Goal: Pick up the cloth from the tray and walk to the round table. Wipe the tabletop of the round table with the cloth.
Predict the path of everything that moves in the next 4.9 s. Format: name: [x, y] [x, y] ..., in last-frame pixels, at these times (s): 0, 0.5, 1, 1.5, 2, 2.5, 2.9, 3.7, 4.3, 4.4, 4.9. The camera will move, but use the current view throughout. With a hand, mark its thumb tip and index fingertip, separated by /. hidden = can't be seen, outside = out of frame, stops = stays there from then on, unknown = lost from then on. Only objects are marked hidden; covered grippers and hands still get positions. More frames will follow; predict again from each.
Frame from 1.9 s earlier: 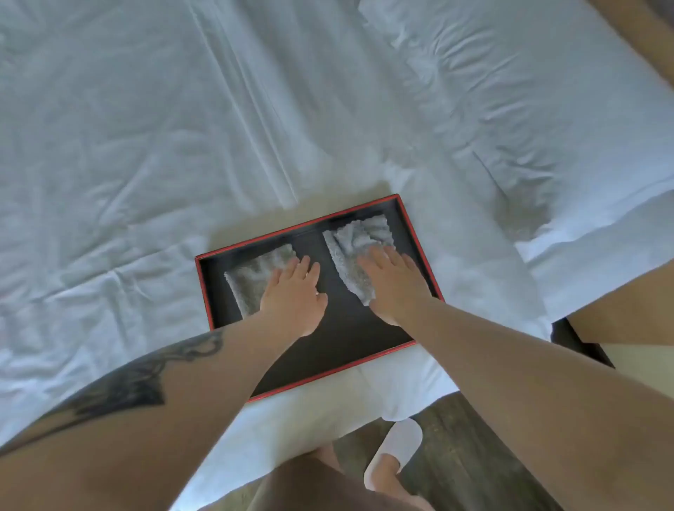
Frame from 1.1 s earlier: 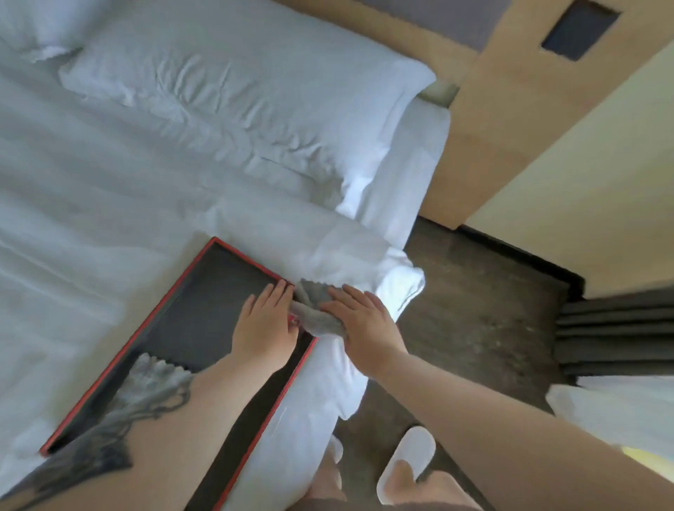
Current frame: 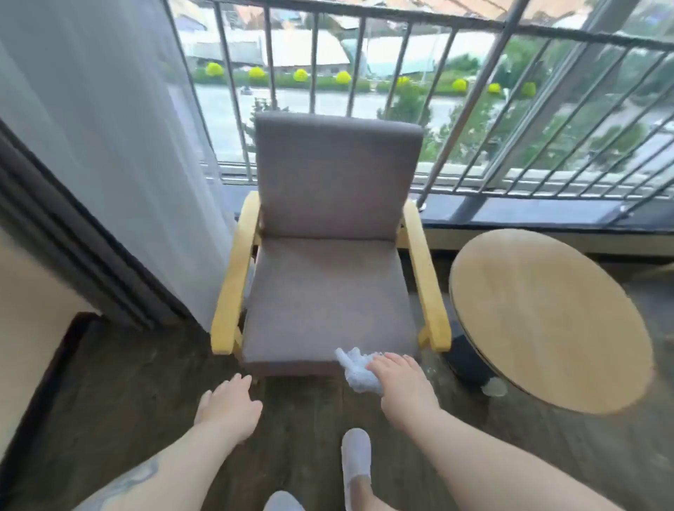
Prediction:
gray scalloped cleaning cloth: [360, 372] [577, 470] [662, 462] outside outside [635, 386] [638, 381] [653, 342] [645, 332] [639, 315] [642, 326]
left hand: [255, 392]/[249, 366] [502, 415]/[497, 387] [606, 420]/[594, 391] [616, 371]/[594, 348] [653, 428]/[620, 408] [659, 416]/[629, 400] [657, 406]/[627, 390] [643, 385]/[620, 380] [650, 368]/[633, 374] [650, 367]/[632, 374] [641, 361]/[630, 375]
right hand: [390, 386]/[367, 359] [613, 509]/[583, 472] outside/[654, 454] outside/[673, 380] outside/[663, 371] outside/[646, 398] [670, 420]/[638, 402] [670, 372]/[645, 354] [669, 355]/[648, 345] [649, 339]/[630, 322] [665, 353]/[640, 337]

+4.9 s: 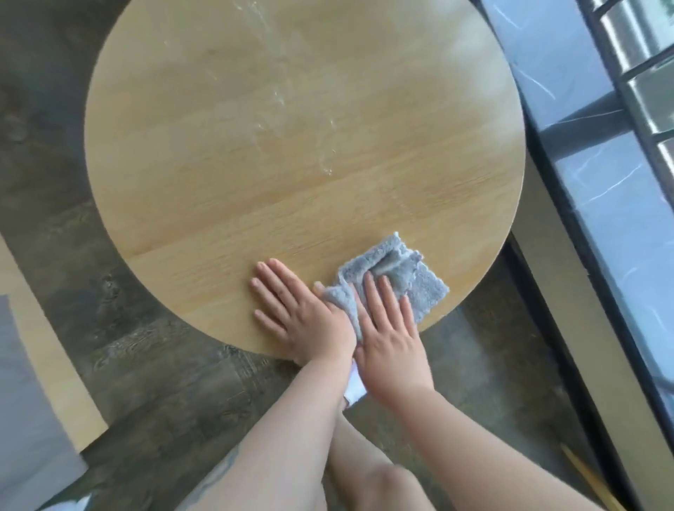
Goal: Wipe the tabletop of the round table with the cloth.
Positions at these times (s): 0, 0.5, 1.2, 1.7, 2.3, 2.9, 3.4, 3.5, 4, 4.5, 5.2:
gray scalloped cleaning cloth: [388, 284] [435, 228] [464, 191] [476, 188] [407, 190] [442, 180] [481, 112] [489, 79] [432, 107] outside [451, 101]
left hand: [310, 291]/[265, 268] [315, 265]/[265, 269] [341, 266]/[293, 264] [340, 265]/[295, 264] [400, 263]/[362, 248] [385, 235]/[339, 217] [406, 209]/[360, 199] [410, 206]/[365, 198] [435, 171]/[391, 164] [432, 171]/[389, 163] [410, 230]/[371, 217]
right hand: [354, 338]/[357, 283] [397, 268]/[414, 221] [440, 247]/[441, 194] [479, 249]/[454, 208] [428, 244]/[390, 212] [434, 235]/[425, 181] [479, 165]/[464, 121] [464, 128]/[471, 76] [464, 148]/[427, 118] [419, 37]/outside [449, 158]/[437, 107]

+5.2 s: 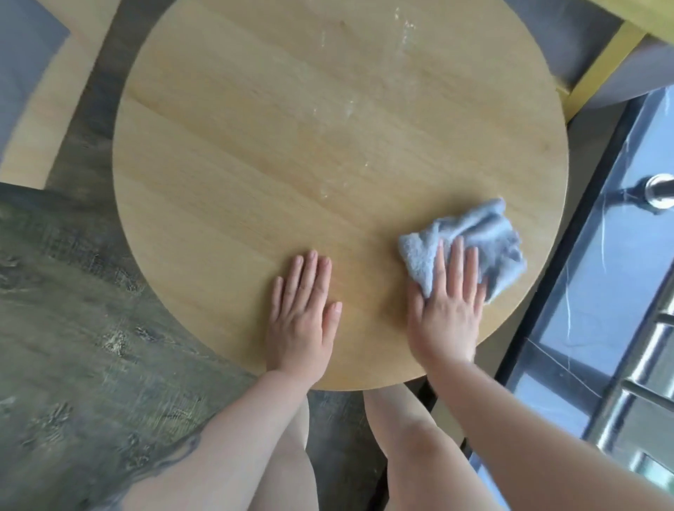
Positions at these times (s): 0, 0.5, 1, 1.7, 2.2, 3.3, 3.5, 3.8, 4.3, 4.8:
gray scalloped cleaning cloth: [463, 249] [301, 298] [220, 200] [172, 111] [250, 232] [498, 181] [544, 154] [483, 105] [501, 81] [383, 135]
left hand: [333, 300]/[320, 259] [230, 291]/[213, 256] [190, 279]/[163, 242] [222, 285]/[191, 249] [195, 281]/[178, 250] [347, 212]/[306, 183] [355, 204]/[309, 180] [353, 205]/[308, 182] [354, 202]/[306, 179] [292, 202]/[256, 165]
right hand: [418, 285]/[451, 241] [275, 360]/[274, 316] [223, 262]/[193, 220] [166, 174]/[153, 122] [257, 284]/[222, 245] [448, 212]/[482, 167] [502, 201]/[530, 150] [462, 165]/[454, 112] [451, 125]/[480, 70] [362, 194]/[359, 140]

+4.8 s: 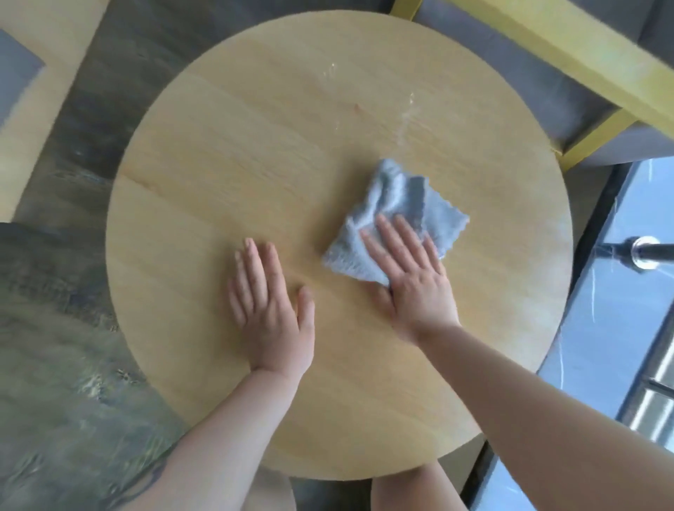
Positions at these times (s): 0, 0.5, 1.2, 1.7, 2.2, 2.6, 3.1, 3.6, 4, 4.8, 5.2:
gray scalloped cleaning cloth: [396, 221] [409, 342] [394, 377] [470, 366] [423, 382] [427, 389] [458, 360] [409, 390] [365, 390] [313, 349] [364, 339]
left hand: [300, 288]/[263, 247] [294, 289]/[265, 245] [338, 370]/[315, 332] [346, 368]/[316, 332] [355, 429]/[325, 392] [360, 437]/[328, 397] [356, 436]/[327, 394] [344, 429]/[316, 391] [330, 444]/[315, 391] [203, 389]/[186, 341] [170, 358]/[146, 315]
right hand: [373, 278]/[371, 226] [358, 351]/[404, 317] [358, 435]/[370, 383] [448, 415]/[451, 369] [407, 439]/[398, 394] [410, 445]/[400, 403] [434, 407]/[441, 363] [382, 452]/[381, 402] [358, 458]/[341, 411] [280, 399]/[289, 348] [311, 349]/[348, 312]

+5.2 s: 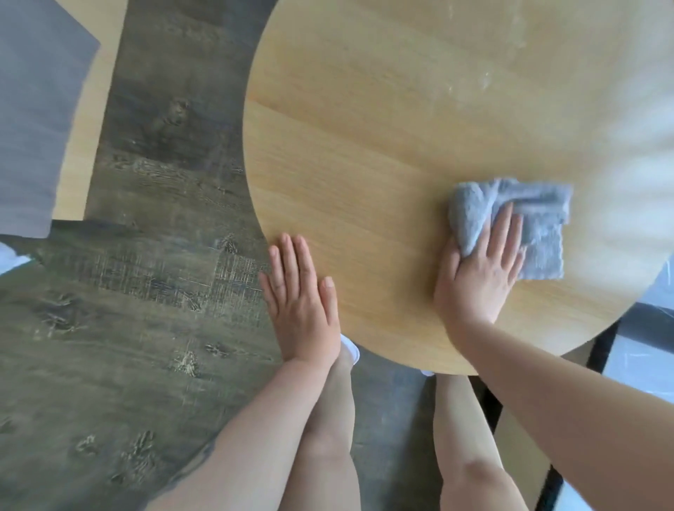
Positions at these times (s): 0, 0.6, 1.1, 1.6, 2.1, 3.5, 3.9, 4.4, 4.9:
gray scalloped cleaning cloth: [512, 224] [297, 110] [402, 237] [454, 295] [580, 273] [671, 132] [645, 79] outside outside
left hand: [321, 276]/[292, 239] [317, 274]/[264, 263] [319, 273]/[263, 255] [385, 295]/[398, 242] [420, 303]/[414, 241] [521, 219]/[466, 210] [529, 182]/[502, 138] [539, 175]/[508, 131] [538, 144]/[496, 117]
right hand: [451, 249]/[485, 206] [295, 173]/[274, 122] [359, 288]/[375, 230] [426, 351]/[425, 304] [523, 296]/[565, 262] [628, 191]/[633, 139] [618, 139]/[624, 84] [615, 86]/[660, 33] [576, 59]/outside

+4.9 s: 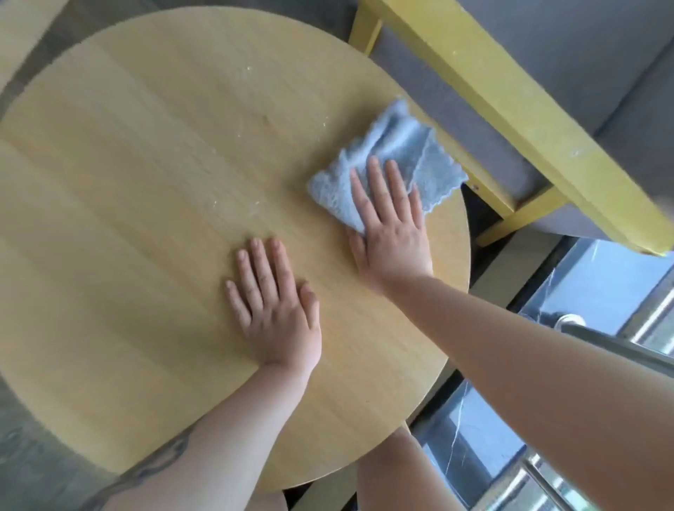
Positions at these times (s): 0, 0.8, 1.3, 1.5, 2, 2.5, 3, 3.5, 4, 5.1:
gray scalloped cleaning cloth: [388, 169] [305, 204] [399, 102] [309, 113] [405, 215] [365, 191] [456, 318] [321, 327] [359, 421] [153, 368]
left hand: [299, 286]/[267, 245] [264, 277]/[206, 249] [236, 281]/[187, 236] [235, 280]/[191, 232] [237, 277]/[194, 240] [251, 296]/[228, 253] [252, 294]/[227, 254] [247, 343]/[232, 298] [224, 388]/[212, 345] [95, 384]/[84, 337]
right hand: [357, 224]/[362, 168] [273, 267]/[269, 210] [352, 132]/[385, 85] [300, 177]/[292, 120] [344, 228]/[387, 195] [329, 240]/[340, 190] [404, 318]/[453, 299] [303, 377]/[305, 328] [304, 439]/[347, 407] [115, 414]/[125, 365]

